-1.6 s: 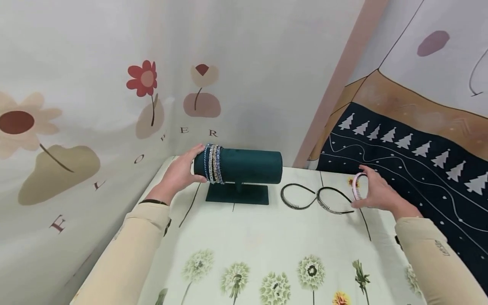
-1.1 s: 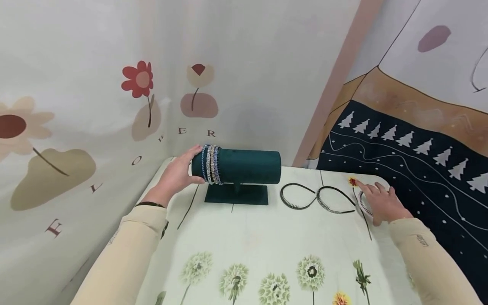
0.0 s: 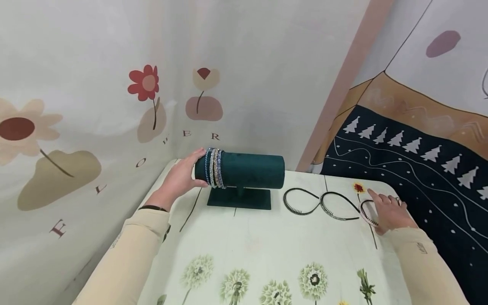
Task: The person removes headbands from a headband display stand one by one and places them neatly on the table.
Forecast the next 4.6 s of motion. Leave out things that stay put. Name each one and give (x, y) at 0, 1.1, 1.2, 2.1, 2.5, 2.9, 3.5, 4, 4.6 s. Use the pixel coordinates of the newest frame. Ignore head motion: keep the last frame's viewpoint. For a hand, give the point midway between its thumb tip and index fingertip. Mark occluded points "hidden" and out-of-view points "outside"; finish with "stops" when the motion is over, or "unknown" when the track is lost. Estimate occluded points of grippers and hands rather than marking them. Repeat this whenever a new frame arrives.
pink headband: (364, 212) (365, 215) (364, 215) (367, 229) stops
right hand: (368, 211) (381, 215) (380, 215) (271, 148) (213, 158) (212, 160) (212, 161) (215, 162) (217, 160)

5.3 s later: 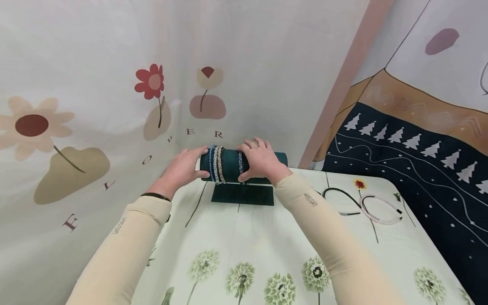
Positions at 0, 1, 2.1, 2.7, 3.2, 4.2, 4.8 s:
purple-blue beaded headband: (241, 164) (265, 164) (283, 165) (287, 166) (299, 168) (299, 216) (290, 226)
right hand: (231, 164) (255, 165) (273, 166) (277, 165) (291, 165) (296, 217) (289, 224)

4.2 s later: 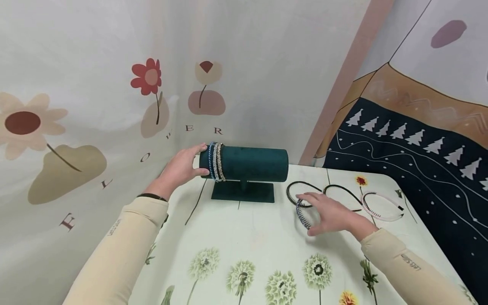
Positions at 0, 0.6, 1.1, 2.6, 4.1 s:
purple-blue beaded headband: (300, 213) (291, 224) stops
right hand: (296, 214) (290, 221) (290, 220) (289, 223) (266, 140)

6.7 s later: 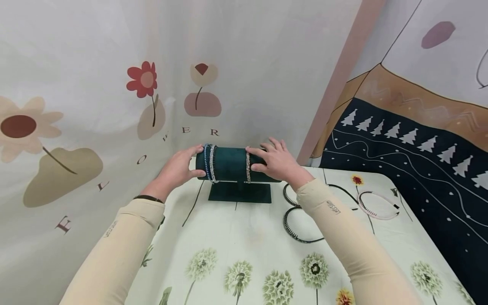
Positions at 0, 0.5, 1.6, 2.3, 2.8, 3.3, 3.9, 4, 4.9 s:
gold beaded headband: (247, 165) (256, 165) (272, 166) (277, 165) (277, 163) (277, 163) (291, 162) (295, 163) (327, 203)

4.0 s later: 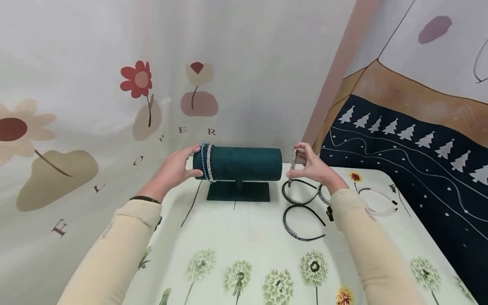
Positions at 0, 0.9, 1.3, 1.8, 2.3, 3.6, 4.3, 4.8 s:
gold beaded headband: (294, 161) (326, 202) (333, 224) stops
right hand: (285, 161) (323, 202) (330, 223) (328, 224) stops

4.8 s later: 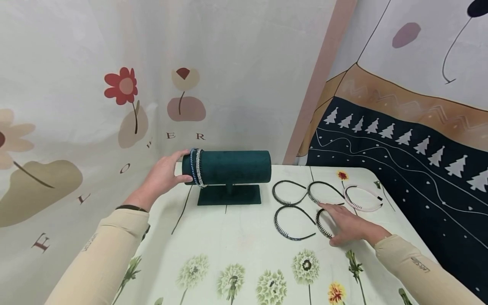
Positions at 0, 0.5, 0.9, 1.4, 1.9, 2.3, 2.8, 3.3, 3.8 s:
right hand: (318, 225) (316, 214) (303, 183) (283, 163) (262, 156) (237, 155) (195, 165) (192, 165) (199, 163)

